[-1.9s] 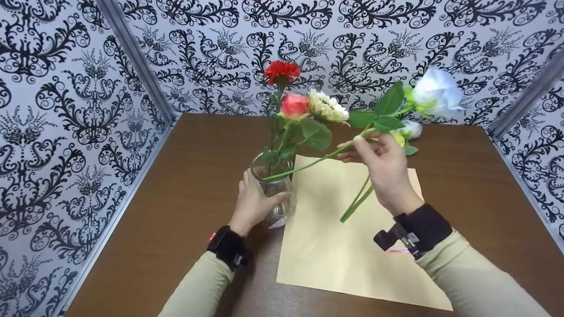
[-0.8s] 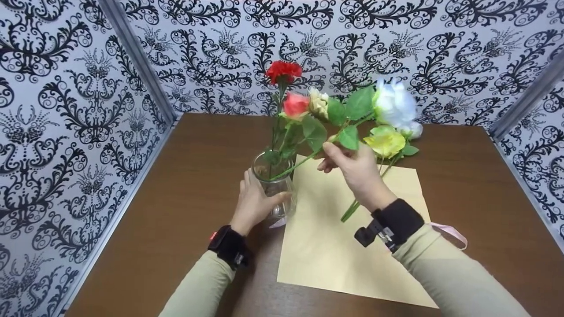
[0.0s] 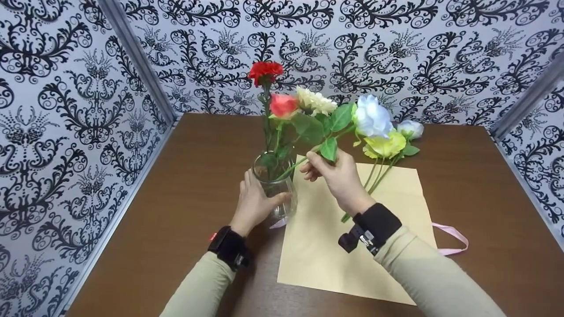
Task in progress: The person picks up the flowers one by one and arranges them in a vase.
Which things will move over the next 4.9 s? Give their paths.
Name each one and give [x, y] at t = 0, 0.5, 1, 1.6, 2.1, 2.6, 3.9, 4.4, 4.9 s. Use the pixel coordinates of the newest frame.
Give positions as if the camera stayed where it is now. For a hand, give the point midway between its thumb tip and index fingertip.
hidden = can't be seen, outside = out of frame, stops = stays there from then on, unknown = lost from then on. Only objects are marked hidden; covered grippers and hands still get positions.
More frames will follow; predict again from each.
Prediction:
pale blue rose: [344, 127] [343, 137] [334, 138] [328, 131] [331, 146] stops
right hand: [309, 156] [305, 162] [297, 165] [296, 162] [317, 164] [337, 168] [378, 185] [381, 192] [380, 193]

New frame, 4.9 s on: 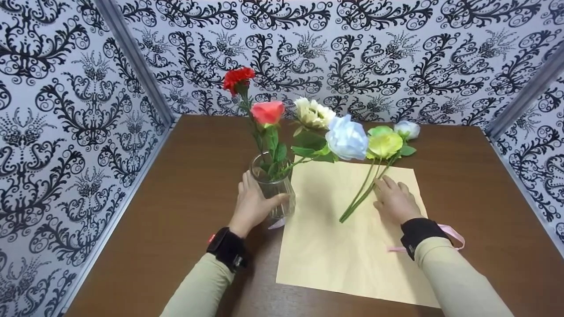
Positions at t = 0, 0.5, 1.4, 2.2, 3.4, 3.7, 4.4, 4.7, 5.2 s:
white rose with leafy stem: [397, 156] [396, 158] [416, 176] [418, 177] [435, 190] [434, 190] [438, 193] stops
right hand: [377, 193] [375, 196] [380, 202] [390, 194] [413, 201] [416, 207] [420, 214] [420, 211] [424, 208]

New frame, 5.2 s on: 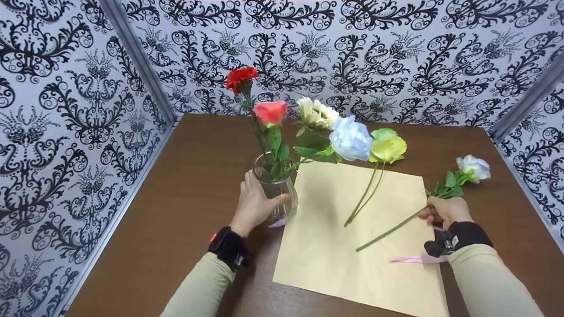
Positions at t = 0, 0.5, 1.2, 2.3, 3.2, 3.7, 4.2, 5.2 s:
white rose with leafy stem: [442, 193] [446, 180] [451, 161] [444, 139] [446, 135] [430, 136] [415, 138] [405, 139]
right hand: [427, 209] [432, 191] [434, 169] [420, 149] [413, 144] [392, 146] [374, 154] [355, 155]

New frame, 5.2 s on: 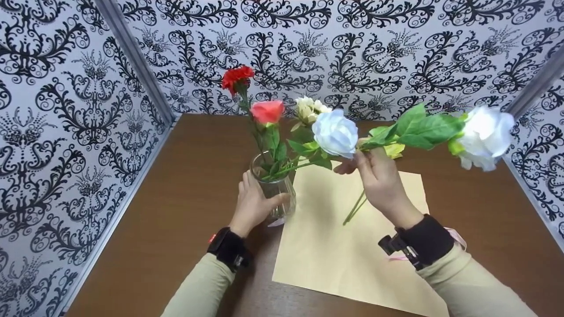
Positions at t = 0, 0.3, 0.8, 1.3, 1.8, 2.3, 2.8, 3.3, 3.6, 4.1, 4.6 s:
white rose with leafy stem: [402, 137] [393, 141] [387, 148] [379, 171] [378, 149] [365, 137] [362, 128] [348, 128] [341, 129] [343, 129] [338, 133]
right hand: [352, 153] [343, 157] [339, 164] [332, 178] [330, 166] [323, 163] [320, 155] [308, 155] [305, 161] [305, 158] [309, 165]

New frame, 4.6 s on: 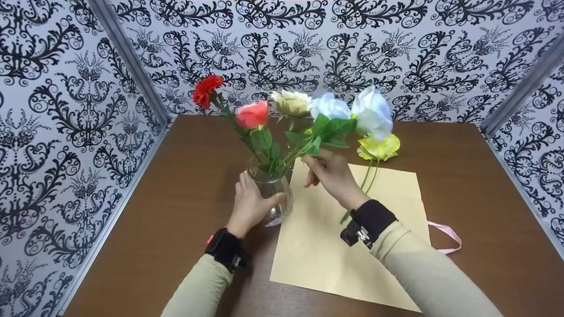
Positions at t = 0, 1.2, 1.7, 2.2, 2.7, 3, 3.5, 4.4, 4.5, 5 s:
yellow flower: [379, 155] [379, 155] [379, 155] [379, 155] [379, 158] [379, 161] [398, 169] [411, 176] [411, 176] [417, 179]
right hand: [305, 164] [364, 188] [374, 192] [375, 193] [374, 196] [376, 199] [376, 203] [394, 188] [395, 190] [407, 188]

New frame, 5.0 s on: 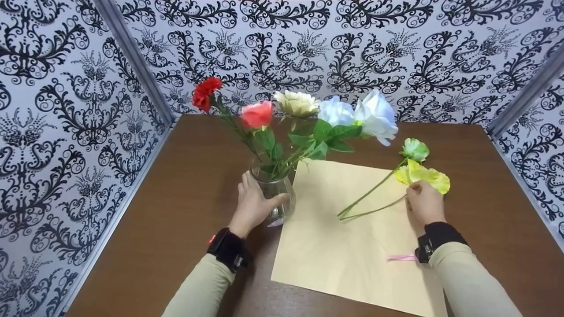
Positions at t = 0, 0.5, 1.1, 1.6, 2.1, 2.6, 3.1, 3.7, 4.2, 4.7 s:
yellow flower: [420, 181] [425, 184] [427, 186] [431, 188] [436, 184] [446, 169] [445, 161] [445, 152] [441, 147] [442, 141]
right hand: [411, 190] [414, 194] [414, 202] [415, 207] [423, 200] [431, 182] [427, 174] [421, 163] [414, 149] [410, 145]

